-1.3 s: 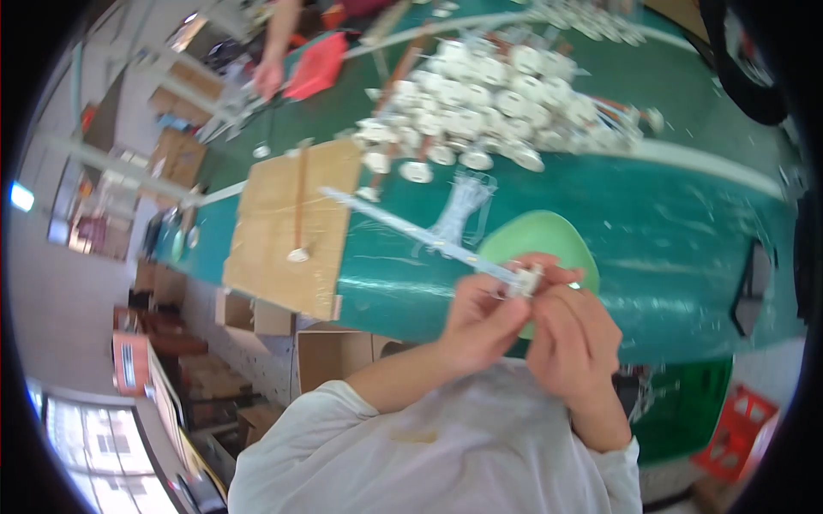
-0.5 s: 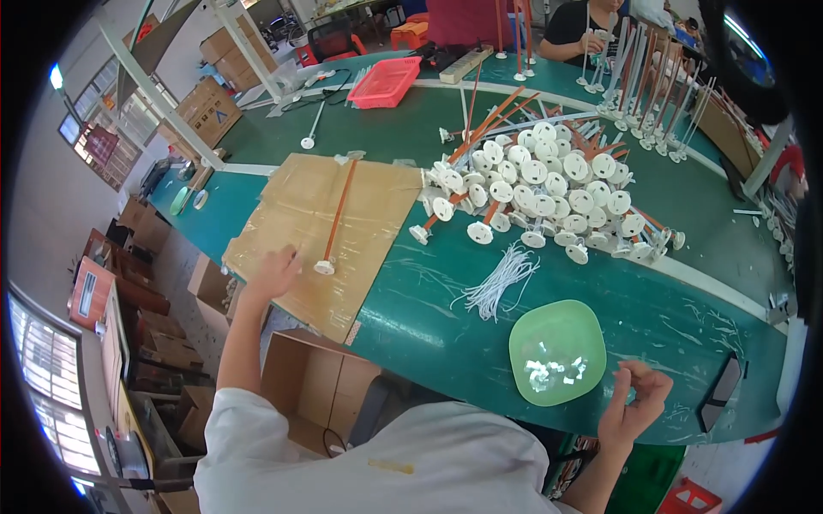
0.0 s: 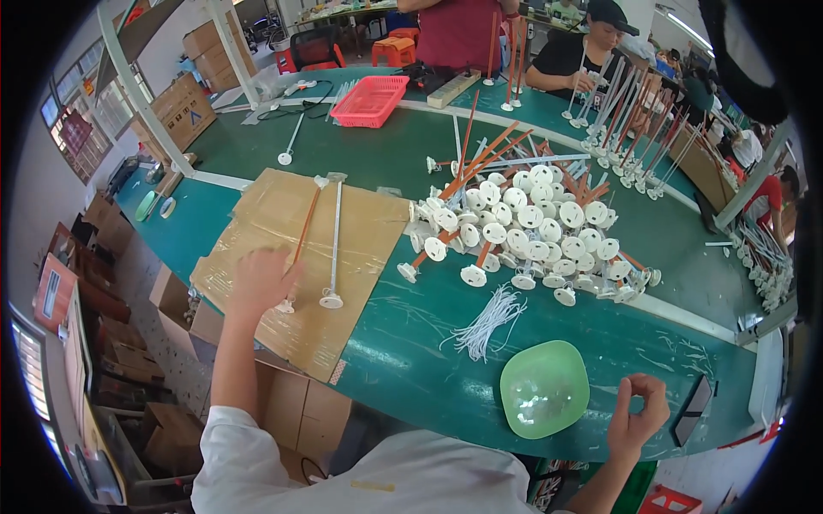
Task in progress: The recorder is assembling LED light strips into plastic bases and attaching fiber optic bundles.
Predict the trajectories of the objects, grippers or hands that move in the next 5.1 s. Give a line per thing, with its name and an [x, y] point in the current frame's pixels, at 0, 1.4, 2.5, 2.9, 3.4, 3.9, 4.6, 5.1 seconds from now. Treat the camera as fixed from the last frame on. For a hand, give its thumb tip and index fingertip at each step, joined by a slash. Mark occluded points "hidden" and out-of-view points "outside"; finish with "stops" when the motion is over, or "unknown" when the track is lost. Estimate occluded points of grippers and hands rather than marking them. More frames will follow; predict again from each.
LED strip with round white base: hidden [541, 309] [556, 322] [554, 322] [555, 325] [540, 331] [548, 340] [544, 329]
left hand: [309, 259]/[294, 261] [523, 410]/[542, 405] [519, 426]/[544, 410] [524, 433]/[552, 411] [525, 441]/[545, 405] [516, 447]/[541, 406] [527, 448]/[551, 411] [523, 436]/[541, 400]
right hand: [631, 382]/[639, 384] [529, 432]/[546, 429] [536, 436]/[544, 435] [539, 433]/[546, 434] [543, 432]/[552, 422] [619, 400]/[626, 392] [546, 433]/[562, 428] [539, 427]/[555, 419]

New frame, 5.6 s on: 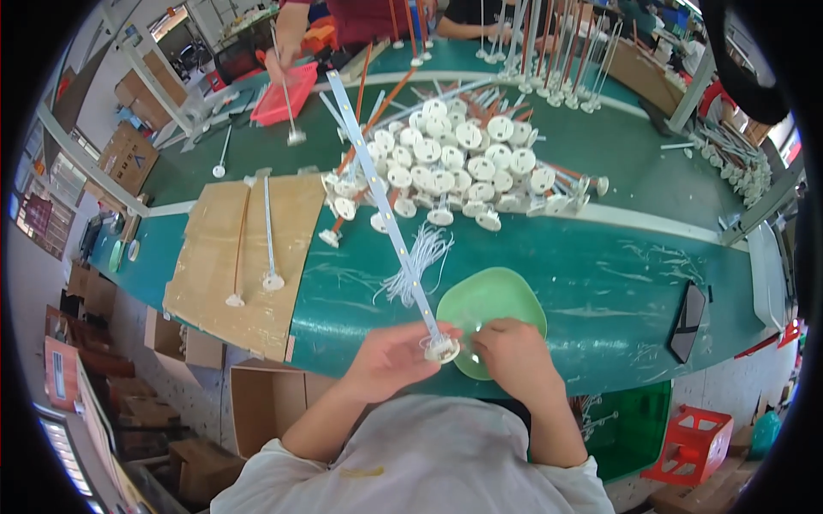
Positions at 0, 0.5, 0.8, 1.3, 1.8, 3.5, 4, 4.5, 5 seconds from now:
LED strip with round white base: [388, 221] [382, 215] [360, 230] [393, 237] [371, 271] [386, 317] [270, 210] [251, 235] [234, 239]
left hand: [440, 370]/[453, 323] [441, 357]/[451, 312] [439, 341]/[448, 284] [423, 330]/[453, 265] [430, 334]/[437, 279] [489, 401]/[503, 337] [331, 289]/[319, 260] [286, 283]/[271, 267] [284, 277]/[269, 272]
right hand: [489, 349]/[486, 343] [495, 334]/[492, 328] [454, 359]/[458, 353] [438, 372]/[446, 352] [449, 380]/[448, 379] [499, 367]/[501, 364] [524, 341]/[527, 335] [538, 294]/[538, 291] [368, 176]/[348, 169]

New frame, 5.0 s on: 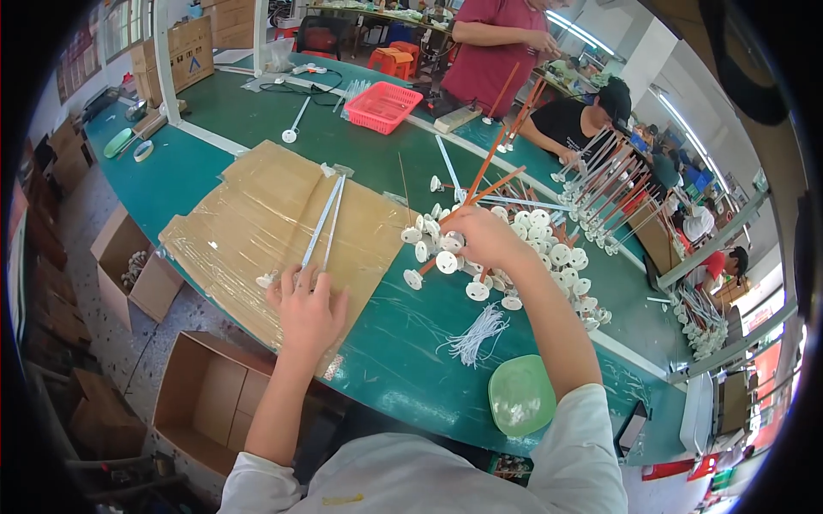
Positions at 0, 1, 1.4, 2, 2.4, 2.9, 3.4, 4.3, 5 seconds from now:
LED strip with round white base: hidden [483, 343] [505, 347] [524, 352] [518, 351] [518, 348] [584, 388] [551, 373] [559, 383]
left hand: [344, 291]/[332, 279] [494, 435]/[504, 400] [503, 455]/[519, 414] [506, 451]/[514, 420] [509, 445]/[516, 402] [502, 440]/[514, 398] [494, 421]/[499, 406] [471, 404]/[480, 390] [474, 412]/[487, 395]
right hand: [464, 241]/[451, 225] [513, 432]/[526, 428] [515, 445]/[529, 439] [516, 441]/[529, 435] [515, 435]/[531, 430] [516, 433]/[526, 425] [516, 413]/[521, 411] [639, 399]/[639, 395] [499, 416]/[500, 408]

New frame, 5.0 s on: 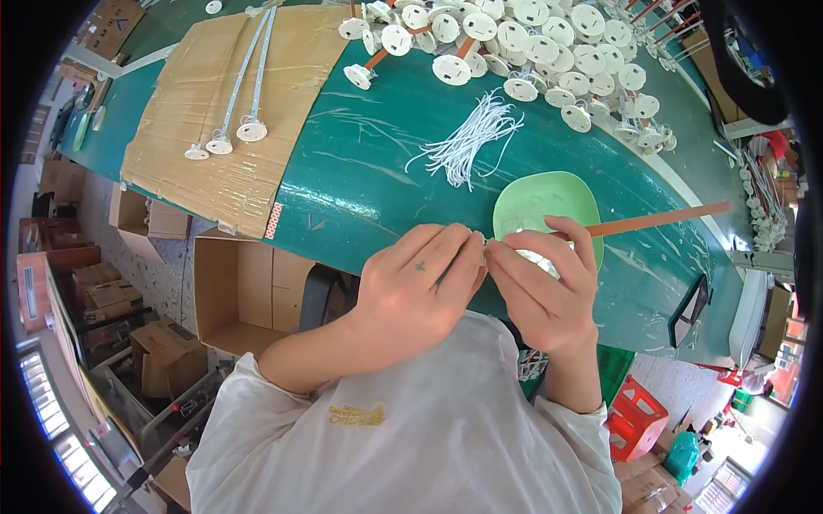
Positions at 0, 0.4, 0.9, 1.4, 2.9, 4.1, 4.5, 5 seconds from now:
LED strip with round white base: [604, 229] [606, 217] [610, 257] [596, 351] [555, 171] [486, 128] [411, 121] [437, 126]
left hand: [468, 265]/[479, 239] [484, 276]/[489, 245] [487, 288]/[497, 260] [461, 295]/[474, 260] [471, 301]/[489, 259] [472, 289]/[491, 246] [474, 244]/[492, 197] [443, 238]/[499, 187]
right hand: [506, 274]/[503, 261] [524, 282]/[527, 272] [640, 270]/[653, 277] [782, 341]/[781, 337] [633, 259]/[641, 249] [555, 255]/[559, 252] [540, 258]/[543, 250] [492, 273]/[500, 263]

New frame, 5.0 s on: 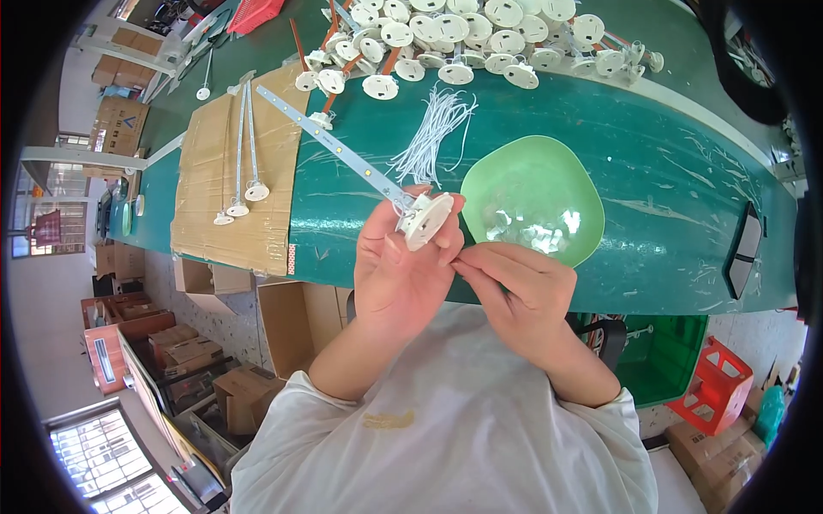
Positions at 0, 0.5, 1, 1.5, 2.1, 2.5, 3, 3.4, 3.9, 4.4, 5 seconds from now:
LED strip with round white base: [345, 154] [320, 190] [335, 221] [269, 172] [230, 161] stops
LED strip with round white base: hidden hidden hidden hidden hidden hidden [291, 10] [382, 103] [486, 159] [453, 165] [348, 152]
left hand: [362, 246]/[418, 184] [370, 284]/[407, 199] [426, 306]/[421, 214] [372, 215]/[364, 176] [238, 198]/[225, 196] [322, 42]/[310, 50] [325, 36]/[319, 41] [432, 214]/[452, 205] [497, 334]/[514, 269] [484, 338]/[498, 265] [404, 227]/[405, 190]
right hand: [471, 264]/[473, 253] [485, 271]/[488, 265] [472, 267]/[475, 263] [495, 261]/[502, 236] [645, 237]/[648, 233] [637, 226]/[642, 222] [632, 232]/[637, 226] [540, 324]/[560, 332] [508, 327]/[522, 328] [515, 318]/[522, 320] [525, 244]/[514, 220]

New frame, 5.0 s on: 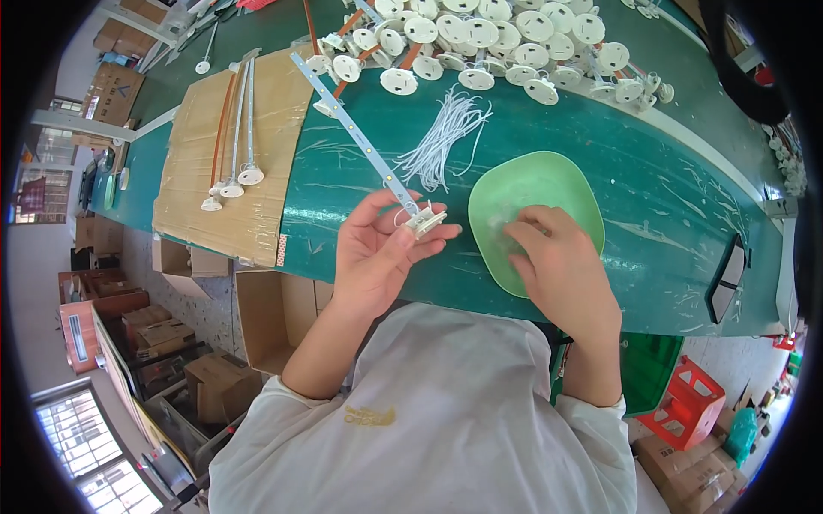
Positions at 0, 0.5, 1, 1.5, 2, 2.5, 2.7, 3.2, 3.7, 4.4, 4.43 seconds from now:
LED strip with round white base: [360, 144] [365, 144] [358, 148] [419, 131] [421, 142] [393, 178] [386, 177] [396, 197] [326, 201] [315, 201] [308, 202]
left hand: [410, 228]/[413, 190] [412, 231]/[417, 188] [410, 229]/[420, 190] [476, 230]/[486, 175] [443, 228]/[475, 169] [481, 255]/[489, 201] [480, 256]/[482, 204] [441, 254]/[459, 210] [413, 220]/[405, 193] [407, 230]/[401, 197] [401, 228]/[393, 195]
right hand: [525, 255]/[518, 231] [537, 248]/[533, 238] [543, 251]/[542, 244] [509, 267]/[529, 253] [517, 278]/[521, 270] [521, 257]/[526, 245] [504, 263]/[506, 250] [497, 259]/[507, 245] [553, 251]/[570, 241] [483, 249]/[481, 242] [493, 249]/[492, 242]

